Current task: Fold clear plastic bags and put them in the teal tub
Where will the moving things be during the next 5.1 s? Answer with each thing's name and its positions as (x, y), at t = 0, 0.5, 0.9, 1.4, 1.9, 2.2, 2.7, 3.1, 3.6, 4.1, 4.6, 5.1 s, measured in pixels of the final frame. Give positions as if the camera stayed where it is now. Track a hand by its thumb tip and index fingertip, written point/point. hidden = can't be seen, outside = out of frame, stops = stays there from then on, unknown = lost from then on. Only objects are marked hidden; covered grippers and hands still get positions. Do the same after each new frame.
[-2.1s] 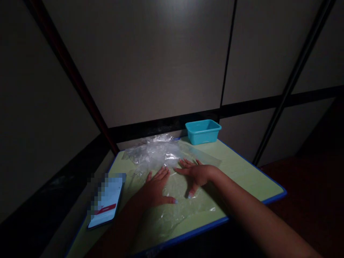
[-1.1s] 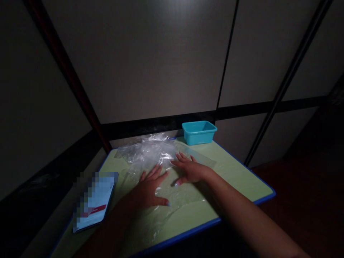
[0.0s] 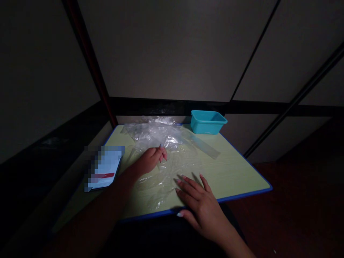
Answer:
clear plastic bag: (166, 172) (167, 172) (169, 172) (169, 169) (168, 165) stops
left hand: (165, 147)/(167, 159) (171, 154)/(168, 168) (171, 160)/(169, 165) (169, 185)/(173, 170) (167, 172)/(166, 174) (166, 172)/(165, 174) (166, 172)/(166, 172) (167, 163)/(167, 159) (166, 161)/(161, 142) (161, 153)/(156, 139) (168, 162)/(164, 144) (169, 163)/(171, 146)
right hand: (179, 214)/(174, 193) (174, 216)/(169, 191) (177, 211)/(170, 189) (177, 198)/(173, 180) (187, 194)/(182, 177) (192, 197)/(187, 177) (169, 221)/(165, 182) (167, 224)/(165, 182) (165, 220)/(166, 178) stops

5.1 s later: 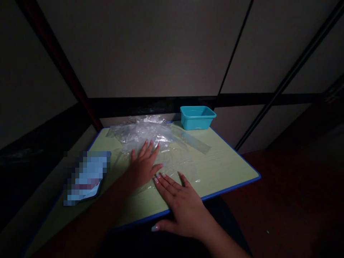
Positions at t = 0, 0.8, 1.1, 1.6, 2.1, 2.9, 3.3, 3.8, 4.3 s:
clear plastic bag: (157, 168) (158, 168) (158, 168) (158, 169) (159, 168) (162, 170) (164, 169) stops
left hand: (159, 163)/(160, 146) (163, 179)/(166, 161) (164, 183)/(161, 156) (154, 167)/(155, 153) (159, 169)/(160, 155) (165, 176)/(166, 159) (167, 181)/(171, 163) (163, 168)/(167, 161) (143, 141)/(151, 142)
right hand: (157, 226)/(154, 182) (156, 206)/(166, 172) (157, 208)/(162, 174) (158, 209)/(161, 174) (158, 210)/(162, 175) (174, 166)/(173, 152) (168, 150)/(170, 146) (167, 153)/(170, 149) (168, 149)/(167, 146)

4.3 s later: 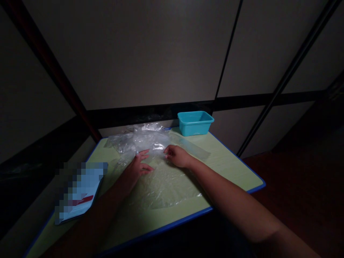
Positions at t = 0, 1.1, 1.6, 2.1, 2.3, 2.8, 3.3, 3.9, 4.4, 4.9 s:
left hand: (139, 151)/(149, 151) (139, 150)/(153, 154) (161, 181)/(165, 166) (162, 186)/(167, 167) (162, 186)/(167, 168) (164, 195)/(168, 168) (169, 198)/(173, 172) (167, 190)/(170, 168) (168, 188)/(172, 168) (142, 158)/(148, 146)
right hand: (166, 157)/(164, 154) (167, 158)/(162, 160) (171, 146)/(170, 149) (171, 141)/(166, 147) (171, 141)/(166, 148) (175, 137)/(161, 146) (175, 137)/(157, 147) (185, 129)/(169, 133) (180, 131)/(166, 136) (163, 159)/(158, 147)

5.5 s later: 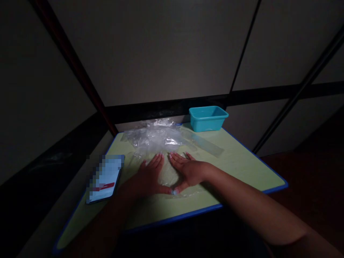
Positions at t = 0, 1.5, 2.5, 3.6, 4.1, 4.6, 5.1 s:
left hand: (170, 190)/(164, 157) (172, 172)/(165, 170) (165, 163)/(162, 172) (166, 159)/(162, 153) (187, 186)/(179, 164) (181, 180)/(176, 159) (179, 178)/(171, 161)
right hand: (174, 196)/(168, 156) (185, 197)/(171, 156) (186, 193)/(173, 155) (184, 191)/(173, 155) (186, 190)/(174, 155) (193, 131)/(189, 119) (173, 158)/(171, 146)

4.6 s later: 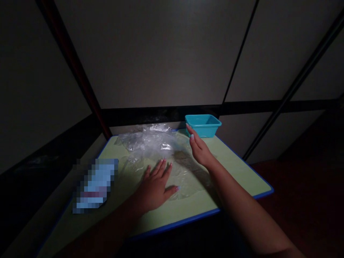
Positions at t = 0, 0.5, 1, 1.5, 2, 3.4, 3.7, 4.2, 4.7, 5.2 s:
left hand: (176, 186)/(172, 165) (175, 183)/(166, 166) (168, 193)/(163, 157) (177, 192)/(175, 167) (159, 161)/(155, 147) (160, 164)/(161, 158) (157, 164)/(156, 161) (154, 164)/(154, 164) (157, 163)/(151, 164) (159, 166)/(157, 165)
right hand: (190, 137)/(187, 125) (169, 163)/(167, 151) (182, 145)/(180, 134) (182, 144)/(182, 135) (187, 141)/(187, 142) (187, 154)/(183, 153) (182, 157)/(181, 154) (181, 162)/(183, 157) (180, 159)/(180, 158) (179, 160)/(178, 160)

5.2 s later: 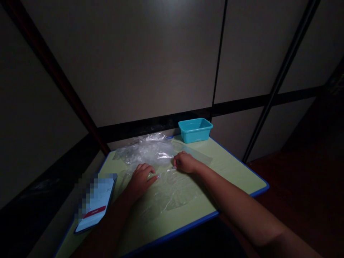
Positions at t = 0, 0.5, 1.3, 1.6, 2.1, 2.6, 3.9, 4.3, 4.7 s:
left hand: (156, 176)/(154, 175) (155, 176)/(151, 176) (150, 172)/(145, 177) (148, 174)/(144, 178) (141, 171)/(140, 172) (163, 188)/(163, 169) (164, 189)/(165, 171) (163, 188)/(166, 172) (163, 185)/(164, 171)
right hand: (176, 167)/(175, 168) (175, 167)/(174, 167) (172, 171)/(175, 167) (173, 169)/(176, 166) (175, 165)/(176, 164) (176, 164)/(177, 164) (180, 164)/(176, 164) (176, 167)/(173, 165) (175, 163)/(173, 158)

